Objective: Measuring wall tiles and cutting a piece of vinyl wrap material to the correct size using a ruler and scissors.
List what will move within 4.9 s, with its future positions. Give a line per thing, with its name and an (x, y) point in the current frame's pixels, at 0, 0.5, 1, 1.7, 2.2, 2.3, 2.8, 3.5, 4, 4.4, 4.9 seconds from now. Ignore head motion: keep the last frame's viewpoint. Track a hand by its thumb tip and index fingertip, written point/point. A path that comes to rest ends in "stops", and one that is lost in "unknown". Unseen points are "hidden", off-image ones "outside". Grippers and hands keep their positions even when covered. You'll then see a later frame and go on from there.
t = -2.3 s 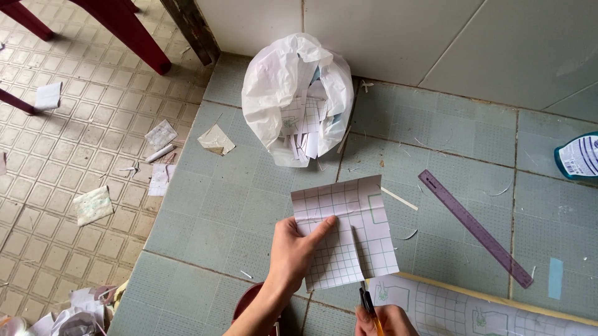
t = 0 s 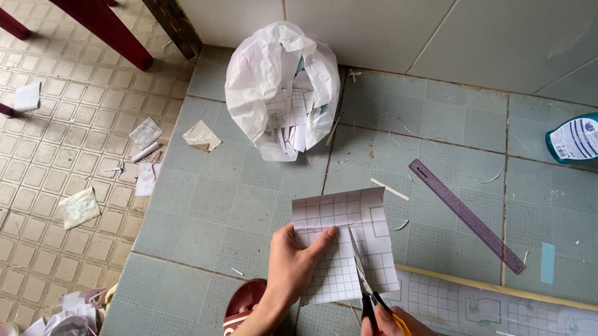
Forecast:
left hand: (335, 234)/(326, 236) (340, 239)/(330, 243) (342, 239)/(331, 247) stops

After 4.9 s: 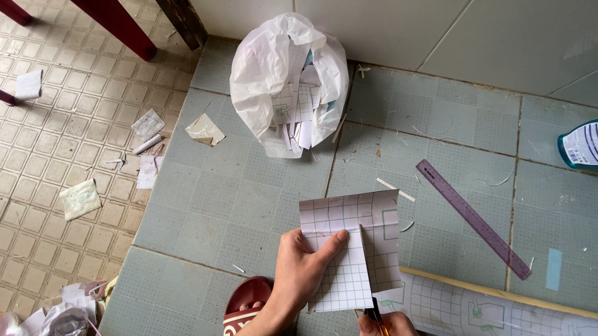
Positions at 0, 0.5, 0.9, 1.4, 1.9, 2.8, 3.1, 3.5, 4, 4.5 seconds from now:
orange and black handled scissors: (376, 304) (428, 291) (458, 260) (474, 287) (370, 305) (368, 298) stops
grid-backed vinyl sheet: (351, 250) (335, 215) (377, 217) (366, 208) (364, 201) (378, 211) stops
left hand: (345, 237)/(336, 246) (306, 221)/(305, 227) (340, 247)/(329, 219) (342, 237)/(340, 226) (343, 236)/(338, 226) (352, 248)/(347, 235) stops
right hand: (367, 333)/(366, 326) (405, 312)/(382, 314) (409, 266)/(417, 267) (470, 319)/(426, 317) (371, 333)/outside (367, 324)/outside (361, 324)/outside (361, 332)/outside stops

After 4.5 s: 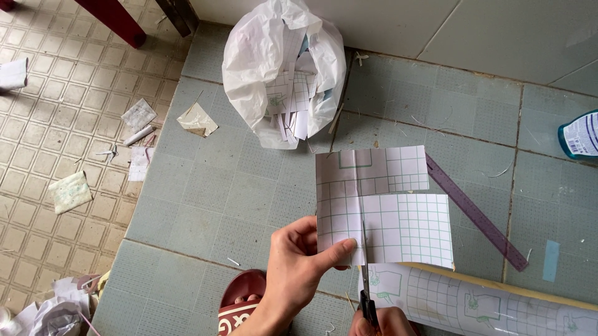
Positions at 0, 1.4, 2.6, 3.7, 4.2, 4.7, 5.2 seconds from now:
grid-backed vinyl sheet: (379, 205) (376, 209) (370, 214) (368, 212) (374, 216) stops
left hand: (350, 248)/(344, 234) (350, 250)/(345, 235) (343, 216)/(343, 225) (334, 201)/(324, 230) (341, 206)/(324, 238) (337, 206)/(329, 233) (337, 206)/(330, 236)
right hand: (364, 326)/(369, 330) (357, 335)/(365, 325) (363, 328)/outside (351, 328)/(359, 333) (363, 331)/outside (357, 330)/outside (350, 328)/(360, 335)

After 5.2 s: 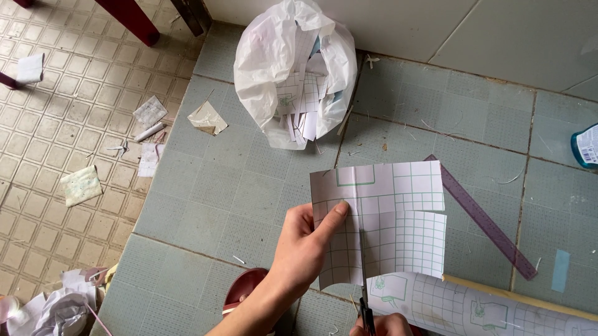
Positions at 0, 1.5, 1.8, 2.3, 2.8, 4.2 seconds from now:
orange and black handled scissors: (364, 302) (369, 307) (370, 309) (369, 308) (370, 310) (408, 294)
grid-backed vinyl sheet: (377, 219) (378, 229) (379, 235) (379, 236) (380, 238) (292, 176)
left hand: (343, 207)/(335, 237) (344, 218)/(327, 247) (349, 224)/(335, 254) (349, 222)/(329, 254) (350, 224)/(332, 257) (285, 185)/(289, 190)
right hand: (350, 335)/outside (353, 333)/outside (357, 335)/outside (354, 329)/outside (356, 333)/outside (397, 301)/(382, 333)

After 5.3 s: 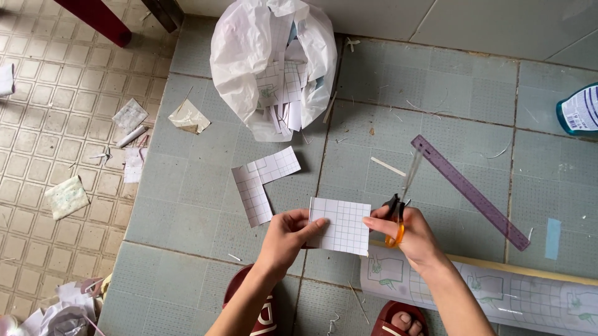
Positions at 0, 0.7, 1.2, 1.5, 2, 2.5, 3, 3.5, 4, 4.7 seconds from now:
orange and black handled scissors: (400, 205) (432, 216) (440, 220) (398, 252) (413, 245) (422, 250) (419, 251) (391, 265) (367, 281) (359, 286)
small rectangular grid-backed vinyl piece: (339, 226) (351, 235) (358, 232) (343, 231) (331, 246) (337, 221) (337, 222) (317, 212) stops
left hand: (323, 222)/(325, 224) (314, 223)/(312, 239) (317, 240)/(336, 219) (315, 209)/(331, 213) (338, 220)/(342, 206) (318, 222)/(290, 193) (331, 247)/(328, 199) (339, 239)/(312, 189) (339, 238)/(311, 190) (336, 235)/(309, 190)
right hand: (370, 225)/(370, 225) (391, 235)/(392, 232) (398, 234)/(398, 230) (357, 271)/(351, 253) (365, 267)/(368, 260) (371, 252)/(378, 247) (374, 261)/(377, 252) (379, 272)/(358, 305) (355, 289)/(355, 329) (346, 298)/(353, 334)

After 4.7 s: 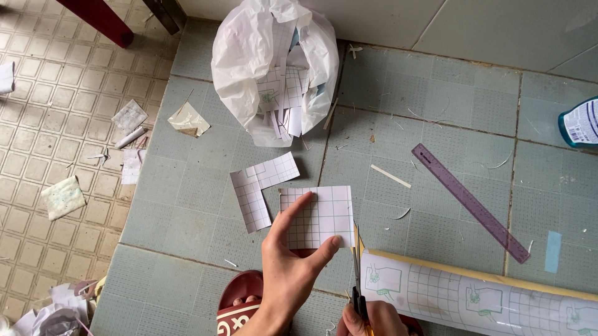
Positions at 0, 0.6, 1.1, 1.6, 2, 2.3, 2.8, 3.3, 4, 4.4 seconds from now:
right hand: (344, 304)/outside (341, 295)/outside (341, 292)/(347, 335) (347, 301)/outside (341, 298)/outside (342, 295)/outside (342, 297)/outside (339, 293)/outside (338, 296)/outside (340, 302)/(354, 315)

